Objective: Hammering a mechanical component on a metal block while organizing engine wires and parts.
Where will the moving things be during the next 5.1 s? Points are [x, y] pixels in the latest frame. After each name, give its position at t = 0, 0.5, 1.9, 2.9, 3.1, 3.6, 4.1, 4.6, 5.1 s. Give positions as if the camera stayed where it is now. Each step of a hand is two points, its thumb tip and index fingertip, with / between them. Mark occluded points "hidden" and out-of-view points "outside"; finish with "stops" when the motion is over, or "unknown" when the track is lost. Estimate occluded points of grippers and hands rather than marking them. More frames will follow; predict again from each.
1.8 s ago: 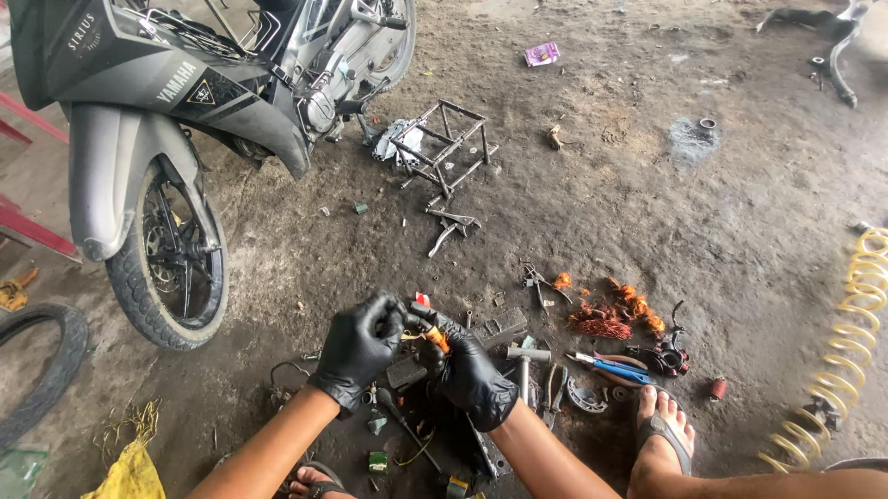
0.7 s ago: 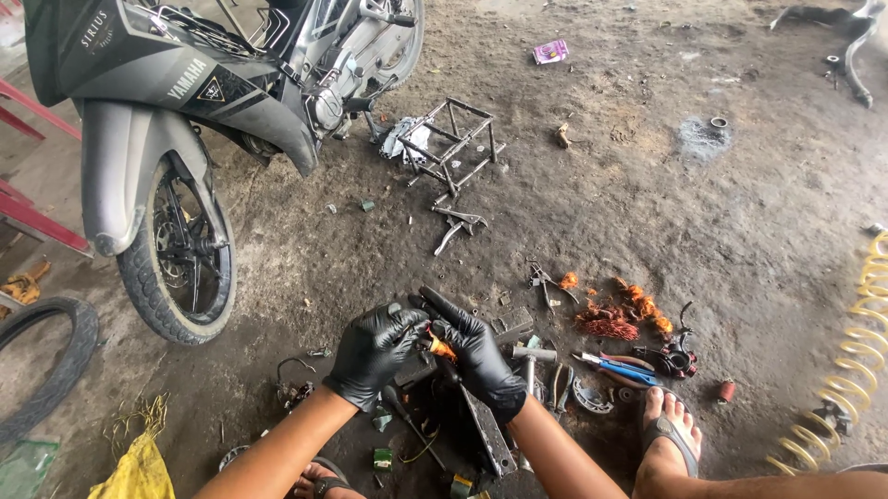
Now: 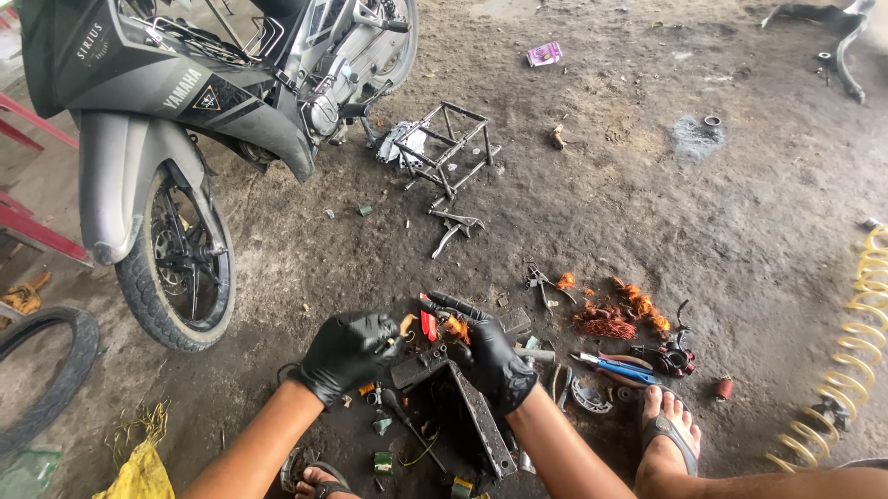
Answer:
small copper-wound coil core: [457, 330] [430, 335] [410, 338] [411, 347] [410, 345] [403, 352] [409, 348] [404, 342] [399, 320]
curled yellowish insulation scrap: [407, 326] [408, 298] stops
left hand: [395, 343]/[390, 340] [420, 332]/[420, 330] [397, 319]/[406, 306] [415, 328]/[402, 333] [405, 325]/[413, 313] [413, 319]/[391, 332] [404, 329]/[411, 328] [397, 314]/[386, 339] [384, 304]/[392, 304]
right hand: [455, 315]/[436, 297] [435, 345]/[433, 295] [430, 342]/[423, 336] [420, 346]/[415, 342] [423, 342]/[417, 337] [410, 357]/[402, 344] [421, 342]/[416, 336] [423, 347]/[421, 334] [429, 338]/[428, 337]

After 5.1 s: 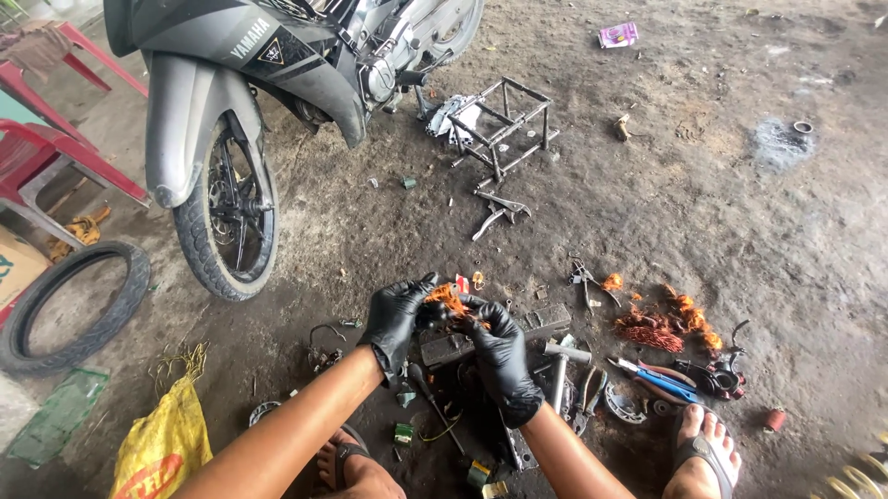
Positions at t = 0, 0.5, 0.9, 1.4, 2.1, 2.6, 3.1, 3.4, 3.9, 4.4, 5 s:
small copper-wound coil core: [443, 298] [448, 307] [450, 310] [444, 305] [434, 301] [446, 318] [443, 301] [445, 295] [456, 308] [466, 308] [474, 318]
bundle of unwound copper wire: hidden [485, 309] [471, 325] [472, 319] [484, 323] [479, 303] [478, 317] [477, 303] [486, 310] [498, 321] [499, 335]
left hand: [430, 280]/[437, 281] [446, 289]/[446, 292] [447, 290]/[434, 290] [443, 285]/[432, 308] [428, 280]/[427, 296] [448, 304]/[437, 317] [436, 286]/[442, 290] [436, 283]/[442, 285] [448, 305]/[445, 299] [463, 322]/[466, 300] [465, 325]/[475, 304]
right hand: [471, 320]/[470, 319] [494, 305]/[486, 289] [458, 329]/[453, 321] [481, 319]/[479, 309] [494, 304]/[487, 304] [477, 311]/[474, 296] [485, 311]/[476, 305] [483, 307]/[477, 290] [473, 314]/[477, 298] [478, 320]/[481, 305] [485, 330]/[488, 320]

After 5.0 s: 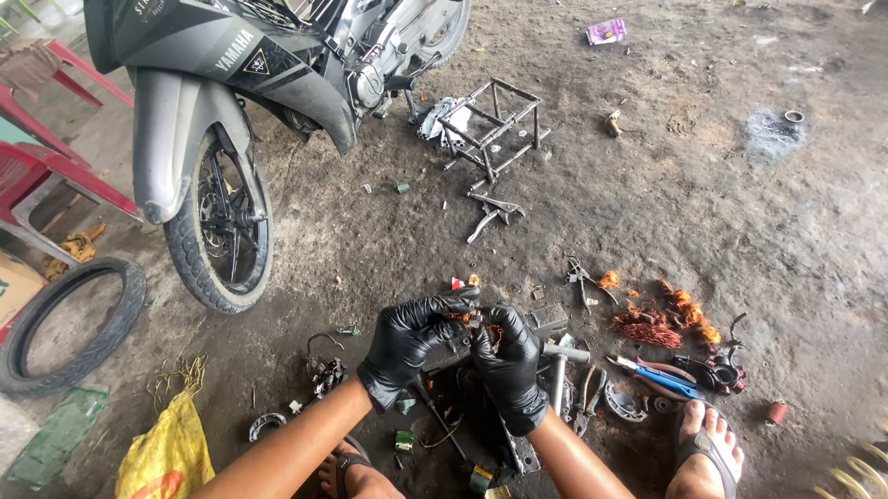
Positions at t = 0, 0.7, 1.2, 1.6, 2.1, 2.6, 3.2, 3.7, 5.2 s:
small copper-wound coil core: [468, 319] [461, 338] [459, 330] [463, 335] [465, 334] [463, 324] [436, 298] [443, 306] [449, 298]
bundle of unwound copper wire: [494, 334] [487, 351] [488, 332] [474, 353] [478, 349] [482, 342] [464, 314] hidden [490, 302]
left hand: [459, 326]/[468, 305] [450, 330]/[458, 325] [452, 326]/[462, 318] [452, 327]/[467, 317] [464, 333]/[474, 316] [472, 343]/[477, 302] [426, 294]/[433, 286] [454, 315]/[460, 296] [448, 301]/[463, 293]
right hand: [480, 330]/[483, 320] [470, 342]/[475, 336] [469, 325]/[468, 321] [475, 326]/[458, 303] [482, 323]/[465, 316] [486, 322]/[470, 317] [465, 319]/[457, 314] [466, 326]/[470, 298] [489, 308]/[486, 319]

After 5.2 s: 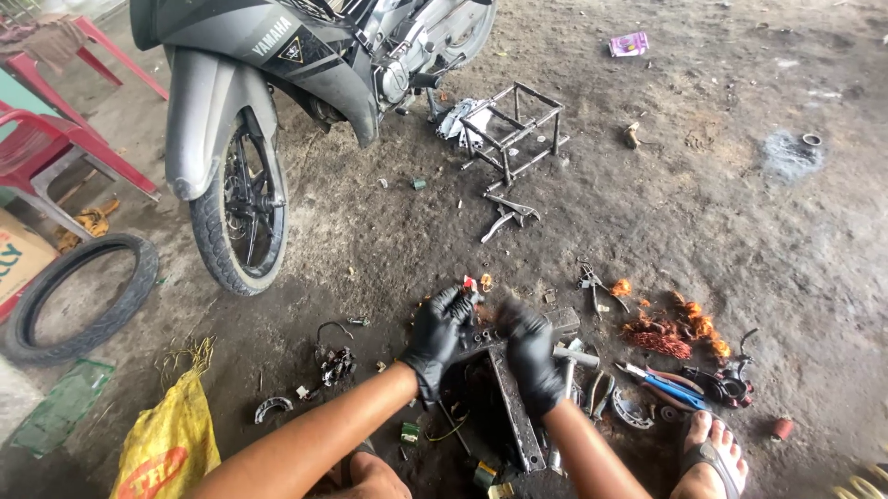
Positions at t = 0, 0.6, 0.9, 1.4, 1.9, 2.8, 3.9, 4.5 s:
small copper-wound coil core: [465, 301] [468, 314] [461, 311] [471, 320] [460, 311] [441, 297] [421, 285] [474, 346]
bundle of unwound copper wire: [505, 308] [500, 318] [477, 339] [505, 309] [494, 322] [498, 310] [524, 269] [559, 339]
left hand: [464, 305]/[479, 297] [473, 314]/[471, 300] [469, 311]/[467, 300] [480, 326]/[472, 313] [469, 319]/[463, 304] [437, 295]/[448, 294] [424, 285]/[430, 291] [477, 354]/[483, 348]
right hand: [504, 314]/[500, 324] [502, 326]/[498, 329] [475, 342]/[472, 349] [512, 309]/[510, 317] [501, 315]/[495, 316] [507, 312]/[499, 304] [549, 273]/[533, 272] [576, 343]/[559, 327]

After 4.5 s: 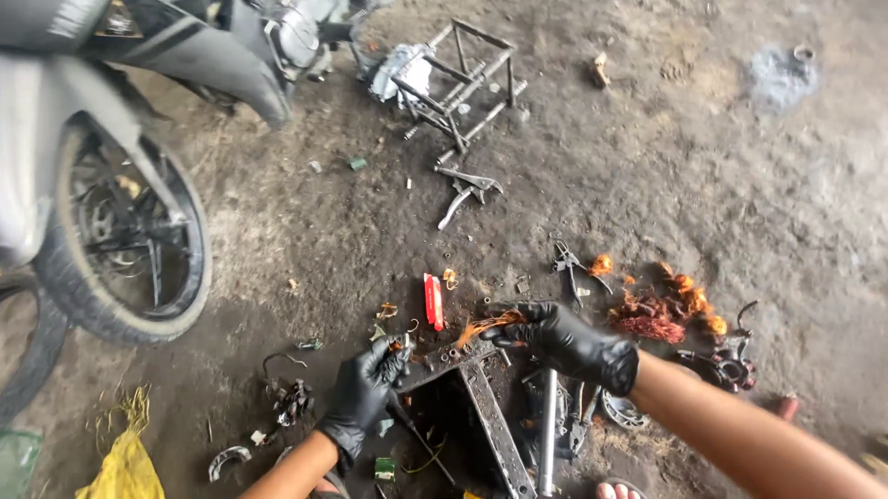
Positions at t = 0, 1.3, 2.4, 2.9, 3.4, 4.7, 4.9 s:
small copper-wound coil core: [398, 348] [479, 321] [481, 320] [458, 329] [470, 316] [464, 308] [463, 309]
bundle of unwound copper wire: [488, 326] [591, 230] stops
left hand: [401, 357]/[409, 348] [475, 313]/[481, 313] [477, 315]/[479, 312] [455, 323]/[459, 318] [464, 312]/[467, 305] [463, 317]/[458, 296] [461, 320]/[458, 298]
right hand: [505, 330]/[487, 314] [513, 304]/[496, 296] [499, 340]/[485, 335] [504, 319]/[492, 322] [508, 341]/[502, 337] [474, 309]/[463, 305] [476, 312]/[465, 305]

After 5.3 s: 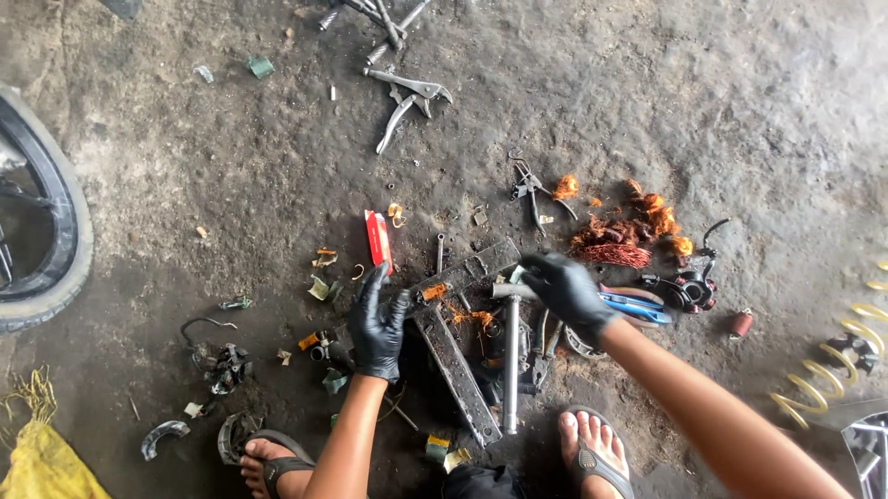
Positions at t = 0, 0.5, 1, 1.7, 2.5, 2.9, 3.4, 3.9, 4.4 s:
steel hammer: [512, 347] [515, 345] [548, 346] [590, 340] [562, 332] [541, 339] [530, 335] [498, 325] [507, 326]
left hand: [407, 291]/[385, 265] [494, 327]/[505, 315] [494, 314]/[502, 323] [537, 352]/[531, 351] [435, 290]/[434, 277] [435, 290]/[441, 277] [439, 291]/[446, 280] [436, 297]/[437, 284] [439, 300]/[444, 282]
right hand: [521, 282]/[513, 260] [501, 375]/[522, 372] [546, 370]/[545, 360] [581, 356]/[567, 360] [557, 371]/[549, 360] [548, 385]/[538, 372] [538, 376]/[531, 364] [512, 365]/[517, 351] [516, 368]/[518, 351]

